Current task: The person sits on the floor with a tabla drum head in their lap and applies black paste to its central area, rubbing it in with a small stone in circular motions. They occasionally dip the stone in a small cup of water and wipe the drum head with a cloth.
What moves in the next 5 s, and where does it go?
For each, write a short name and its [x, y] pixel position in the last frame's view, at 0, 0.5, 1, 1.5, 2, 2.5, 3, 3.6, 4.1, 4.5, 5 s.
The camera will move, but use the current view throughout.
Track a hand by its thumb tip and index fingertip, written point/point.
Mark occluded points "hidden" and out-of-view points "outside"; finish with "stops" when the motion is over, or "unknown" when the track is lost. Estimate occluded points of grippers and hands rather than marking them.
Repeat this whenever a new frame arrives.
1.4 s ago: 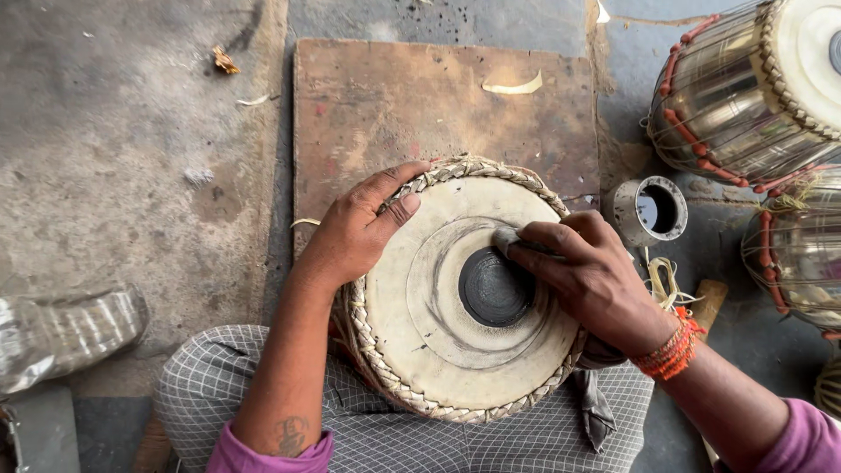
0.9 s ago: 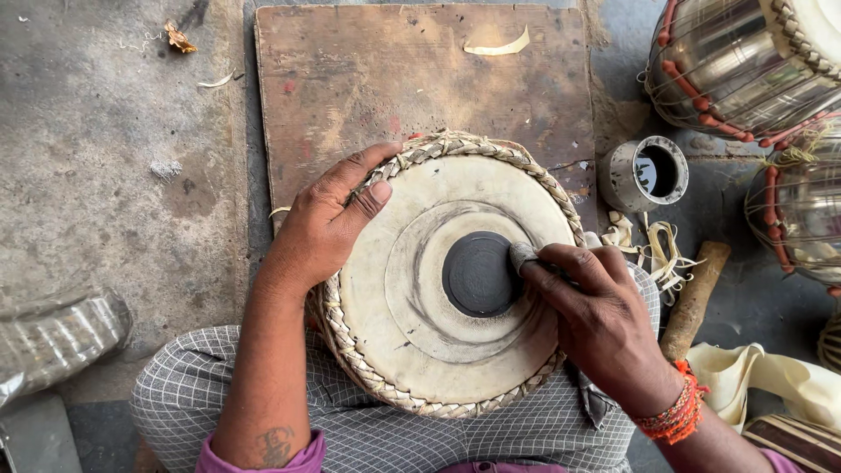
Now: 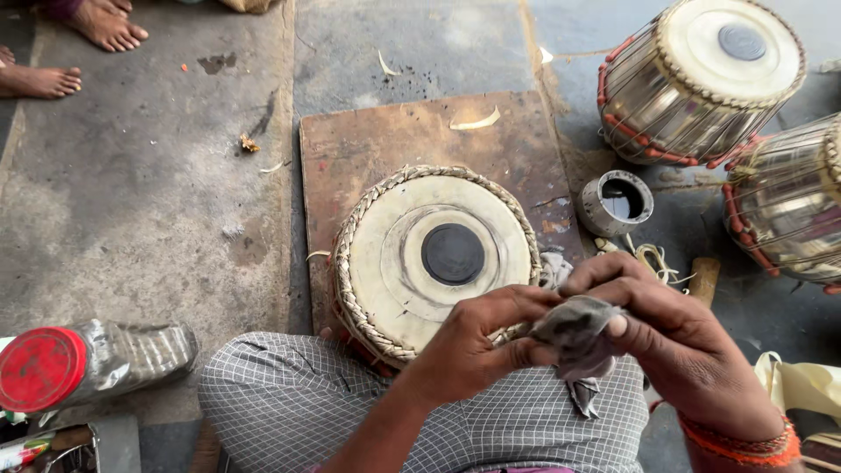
tabla drum with braided rim and black centre: [438, 263] [438, 263] [436, 264] [440, 272] [437, 277] [435, 276] [442, 280] [438, 267] [443, 272] stops
grey wiping cloth: [576, 335] [544, 355] [546, 324] [620, 288] [559, 314] [560, 320] [587, 288] [563, 304] [590, 291] [590, 291] [563, 316]
small grey rubbing stone: hidden hidden hidden hidden [511, 234] [456, 237] [476, 259] [537, 238] [460, 230] [467, 244] [490, 252]
left hand: [541, 352]/[539, 317] [510, 295]/[513, 325] [378, 194]/[371, 164] [380, 205]/[343, 169] [395, 206]/[399, 184] [395, 217]/[401, 195] [390, 215]/[398, 197] [361, 217]/[348, 196] [384, 204]/[382, 185] [386, 222]/[387, 206] [368, 230]/[363, 216]
right hand: [615, 326]/[583, 321] [613, 398]/[610, 378] [474, 329]/[476, 306] [668, 274]/[667, 243] [522, 249]/[508, 224] [495, 261]/[456, 238] [506, 288]/[476, 261] [552, 239]/[537, 234] [466, 228]/[457, 220] [481, 259]/[465, 239] [555, 307]/[535, 290]

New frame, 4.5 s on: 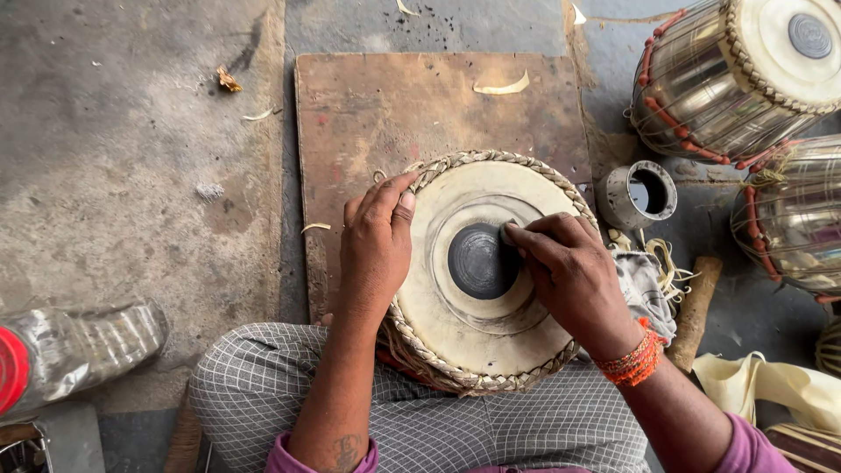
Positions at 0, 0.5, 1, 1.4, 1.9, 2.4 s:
grey wiping cloth: [641, 296] [620, 329] [648, 321] stops
small grey rubbing stone: [509, 234] [531, 244] [551, 253] [504, 242] [504, 292] [504, 300]
left hand: [411, 196]/[411, 176] [387, 204]/[380, 186] [423, 165]/[420, 136] [413, 185]/[411, 161] [405, 182]/[404, 158] [405, 186]/[408, 154]
right hand: [523, 252]/[507, 227] [613, 318]/[591, 297] [552, 267]/[547, 242] [519, 258]/[507, 234] [504, 298]/[488, 274] [516, 316]/[504, 297]

